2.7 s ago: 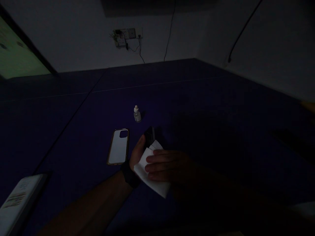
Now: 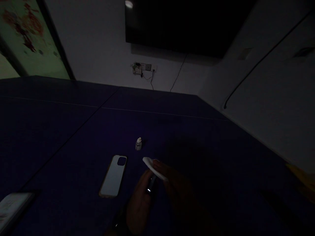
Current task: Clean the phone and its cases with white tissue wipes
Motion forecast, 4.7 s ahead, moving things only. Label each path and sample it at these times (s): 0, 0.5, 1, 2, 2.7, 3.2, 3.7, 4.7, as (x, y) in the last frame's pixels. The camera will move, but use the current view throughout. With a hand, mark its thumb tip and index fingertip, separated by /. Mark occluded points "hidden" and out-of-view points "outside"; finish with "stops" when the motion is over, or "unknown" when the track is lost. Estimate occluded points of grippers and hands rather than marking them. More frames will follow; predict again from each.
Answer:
blue-gray smartphone: (151, 185) (153, 208) (148, 210) (147, 205) hidden hidden (149, 209) (148, 209)
white tissue wipe: (155, 169) (154, 187) (158, 201) (158, 199) (153, 192) (152, 206) (157, 202) (154, 205)
left hand: (146, 195)/(153, 174) (151, 224)/(156, 190) (146, 216)/(152, 185) (145, 228)/(155, 180) unknown
right hand: (162, 184)/(154, 166) (167, 208)/(154, 188) (168, 223)/(154, 199) (169, 220)/(153, 200) (163, 217)/(148, 197) (164, 234)/(146, 211) (168, 228)/(151, 206) outside/(149, 209)

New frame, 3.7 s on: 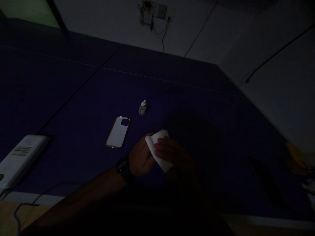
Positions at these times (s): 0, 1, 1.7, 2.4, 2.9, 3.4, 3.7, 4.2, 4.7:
blue-gray smartphone: (150, 156) (149, 156) (151, 149) (155, 145) (154, 139) (155, 140) (156, 140) (155, 140) (154, 138)
white tissue wipe: (159, 149) (156, 151) (153, 135) (163, 129) (159, 125) (160, 124) (160, 124) (160, 125) (159, 129)
left hand: (158, 162)/(165, 141) (154, 161)/(164, 145) (150, 129)/(153, 133) (146, 126)/(157, 125) (147, 121)/(155, 121) stops
right hand: (167, 167)/(154, 151) (164, 173)/(151, 153) (156, 145)/(151, 132) (166, 137)/(159, 127) (162, 133)/(154, 124) (163, 133)/(157, 124) (163, 132)/(156, 124) (164, 134)/(157, 126) (164, 132)/(156, 133)

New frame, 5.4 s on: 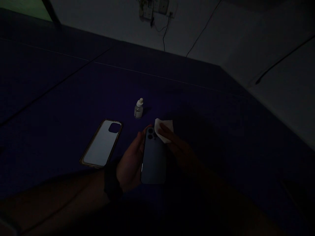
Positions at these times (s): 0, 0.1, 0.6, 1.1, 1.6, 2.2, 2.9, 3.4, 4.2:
white tissue wipe: (164, 130) (162, 135) (160, 141) (162, 141) (163, 144) (166, 139) (163, 132) (165, 133) (164, 138)
right hand: (167, 142)/(157, 131) (166, 147)/(155, 137) (167, 149)/(156, 146) (170, 147)/(158, 147) (171, 148)/(160, 154) (173, 139)/(161, 144) (166, 142)/(156, 138) (168, 144)/(156, 137) (166, 150)/(155, 136)

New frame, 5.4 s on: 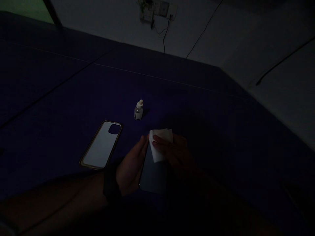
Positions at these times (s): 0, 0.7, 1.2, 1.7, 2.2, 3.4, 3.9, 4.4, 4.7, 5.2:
blue-gray smartphone: (154, 164) (154, 162) (154, 161) (154, 161) (154, 162) (154, 159) stops
white tissue wipe: (160, 144) (166, 138) (165, 141) (167, 141) (166, 137) (163, 149) (164, 148) (165, 141) (164, 149) (167, 148)
left hand: (147, 134)/(164, 133) (147, 134)/(161, 130) (146, 134)/(160, 130) (146, 133)/(159, 130) (147, 133)/(160, 130) (142, 133)/(156, 128) (141, 132)/(155, 128) (136, 131)/(149, 125) stops
right hand: (167, 152)/(152, 145) (171, 146)/(157, 136) (172, 146)/(157, 142) (171, 145)/(158, 140) (167, 147)/(156, 136) (166, 151)/(151, 152) (167, 153)/(154, 154) (170, 147)/(156, 141) (169, 149)/(155, 155) (173, 141)/(160, 155)

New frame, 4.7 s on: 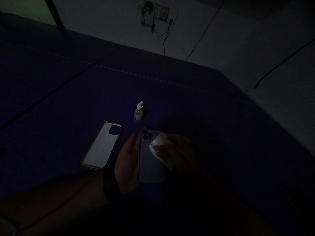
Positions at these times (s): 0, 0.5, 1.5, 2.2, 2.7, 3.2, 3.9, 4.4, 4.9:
left hand: (137, 132)/(151, 128) (138, 133)/(151, 127) (140, 132)/(154, 128) (141, 133)/(155, 127) (142, 132)/(156, 129) stops
right hand: (168, 149)/(155, 156) (172, 141)/(159, 155) (168, 144)/(159, 165) (168, 146)/(156, 158) (167, 145)/(159, 160) (164, 148)/(160, 166) (166, 145)/(158, 156) (166, 146)/(160, 162) (164, 150)/(157, 162)

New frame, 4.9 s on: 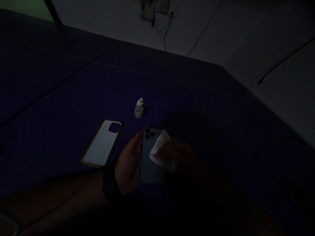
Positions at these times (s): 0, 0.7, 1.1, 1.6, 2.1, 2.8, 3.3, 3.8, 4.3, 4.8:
white tissue wipe: (164, 151) (159, 143) (157, 153) (156, 156) (154, 154) (155, 152) (160, 150) (162, 149) (162, 151) (163, 152)
left hand: (143, 130)/(158, 127) (143, 131)/(157, 127) (143, 131)/(157, 132) (145, 131)/(156, 132) (145, 131)/(157, 134) (142, 131)/(155, 132) (137, 130)/(150, 126) (139, 130)/(151, 126) stops
right hand: (165, 148)/(158, 160) (162, 155)/(151, 142) (161, 157)/(148, 165) (160, 163)/(148, 171) (158, 163)/(144, 164) (158, 162)/(147, 164) (163, 152)/(154, 158) (164, 150)/(154, 156) (166, 149)/(156, 158) (167, 149)/(158, 160)

